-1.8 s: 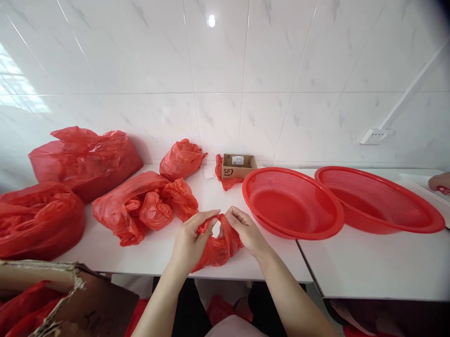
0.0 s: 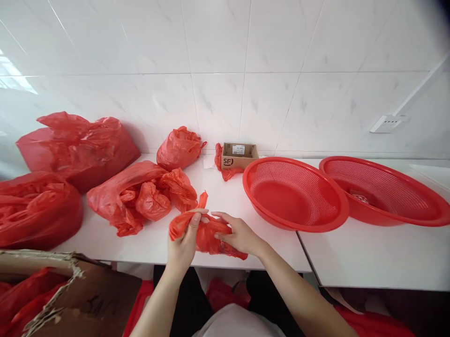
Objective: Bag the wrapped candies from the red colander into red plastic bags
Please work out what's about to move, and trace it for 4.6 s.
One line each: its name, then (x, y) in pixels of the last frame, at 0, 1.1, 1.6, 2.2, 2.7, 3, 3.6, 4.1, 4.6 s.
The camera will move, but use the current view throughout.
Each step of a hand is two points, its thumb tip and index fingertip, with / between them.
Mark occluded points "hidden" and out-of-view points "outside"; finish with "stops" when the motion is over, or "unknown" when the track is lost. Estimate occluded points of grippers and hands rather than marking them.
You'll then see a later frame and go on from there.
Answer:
small filled red plastic bag: (210, 234) (219, 241) (214, 240) (222, 241) (216, 237) (223, 239) (217, 239) (218, 248) (222, 250)
left hand: (198, 214)/(205, 213) (214, 219)/(219, 223) (209, 220)/(213, 219) (219, 224)/(223, 230) (209, 221)/(212, 216) (217, 231)/(217, 232) (214, 221)/(207, 225) (214, 224)/(215, 218) (215, 220)/(215, 219)
right hand: (216, 235)/(210, 216) (224, 195)/(217, 196) (222, 222)/(221, 229) (222, 211)/(212, 221) (225, 213)/(218, 224) (240, 210)/(239, 216) (222, 230)/(221, 225) (222, 225)/(219, 223) (224, 222)/(220, 222)

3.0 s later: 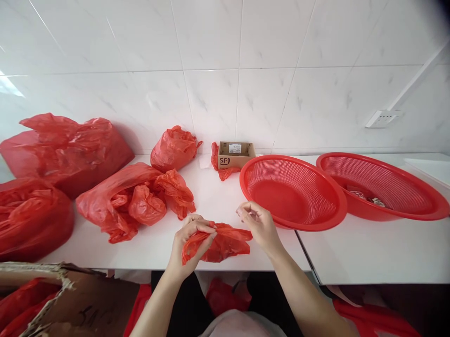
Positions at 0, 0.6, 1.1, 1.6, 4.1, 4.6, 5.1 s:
small filled red plastic bag: (219, 242) (213, 243) (214, 253) (219, 255) hidden hidden hidden
red plastic colander: (381, 187) (381, 187) (381, 187) (381, 187) (381, 187) (381, 187) (389, 174)
bunch of red wrapped candies: (366, 197) (366, 197) (366, 197) (366, 197) (366, 197) (366, 197) (375, 171)
left hand: (213, 235)/(213, 235) (211, 225)/(203, 229) (210, 227)/(210, 221) (211, 223)/(211, 222) unknown
right hand: (236, 212)/(235, 218) (219, 234)/(217, 229) (219, 228)/(215, 227) (220, 225)/(216, 225) (218, 252)/(214, 255) (364, 193)/(377, 185) (373, 197)/(398, 199)

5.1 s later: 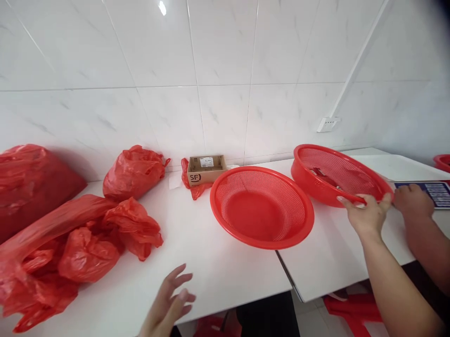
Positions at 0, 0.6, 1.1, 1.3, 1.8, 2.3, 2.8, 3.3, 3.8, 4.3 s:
red plastic colander: (262, 206) (306, 197) (319, 192) stops
red plastic colander: (339, 177) (226, 205) (244, 207) (250, 203) stops
red plastic bag with handles: hidden hidden hidden hidden (135, 227) (137, 237) (190, 263) (206, 272) (207, 261) (210, 263)
crumpled red plastic bag: hidden hidden hidden hidden (123, 220) (124, 225) (178, 235) (193, 237) (73, 310) (149, 253)
bunch of red wrapped candies: (326, 178) (225, 189) (239, 205) (245, 202) stops
left hand: (192, 278)/(191, 262) (253, 253)/(257, 246) (146, 314)/(156, 304) (128, 298)/(136, 289) (143, 263)/(133, 245) (131, 295)/(121, 273) (156, 281)/(157, 261) (184, 247)/(188, 238) (19, 311)/outside (152, 267)/(143, 265)
right hand: (332, 197)/(351, 196) (300, 237)/(306, 232) (269, 238)/(270, 230) (270, 240)/(271, 225) (202, 308)/(193, 303) (159, 263)/(153, 251) (198, 270)/(195, 265) (209, 270)/(208, 251) (216, 268)/(217, 249) (214, 273)/(215, 257)

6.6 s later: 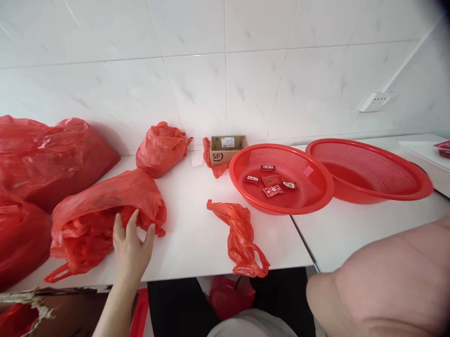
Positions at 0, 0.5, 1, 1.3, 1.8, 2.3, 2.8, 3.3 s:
red plastic bag with handles: (240, 238) (240, 238) (240, 238) (247, 248) (222, 246) (203, 218) (211, 219) (209, 242)
left hand: (155, 225)/(138, 211) (173, 237)/(160, 222) (213, 218)/(198, 200) (219, 212)/(218, 214) (180, 219)/(171, 215) (198, 238)/(205, 235) (209, 242)/(200, 220) (170, 260)/(169, 257)

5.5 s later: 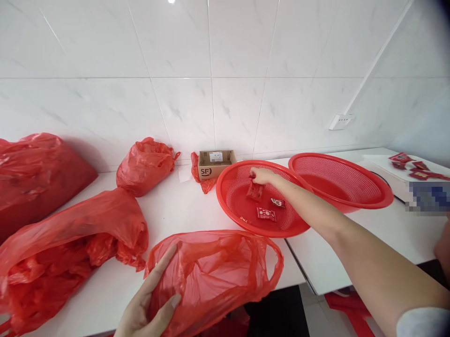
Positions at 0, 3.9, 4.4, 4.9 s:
red plastic bag with handles: (211, 276) (182, 278) (182, 260) (198, 269)
bunch of red wrapped candies: (260, 195) (191, 270) hidden hidden
left hand: (177, 283)/(172, 249) (147, 286)/(126, 255) (74, 255)/(76, 257) (92, 244)/(104, 235)
right hand: (249, 181)/(250, 178) (228, 275)/(209, 262) (275, 190)/(260, 193) (272, 180)/(262, 182)

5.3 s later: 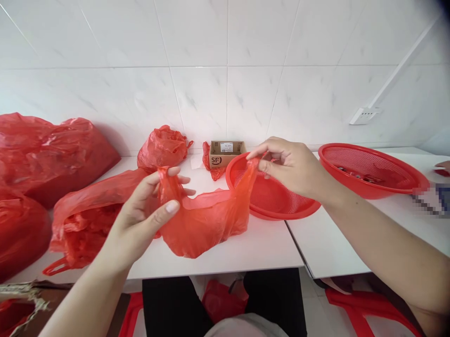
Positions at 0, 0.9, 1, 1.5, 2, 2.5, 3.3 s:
red plastic bag with handles: (206, 220) (230, 237) (232, 233) (212, 224) (198, 234) (194, 235) (209, 228)
left hand: (171, 199)/(170, 169) (227, 246)/(227, 229) (224, 241)/(230, 230) (155, 202)/(162, 169) (219, 200)/(215, 201) (197, 183)/(202, 204) (194, 195)/(204, 190)
right hand: (257, 162)/(248, 161) (252, 219)/(242, 219) (255, 216)/(245, 217) (286, 173)/(277, 168) (203, 171)/(184, 170) (202, 194)/(202, 189) (209, 190)/(213, 203)

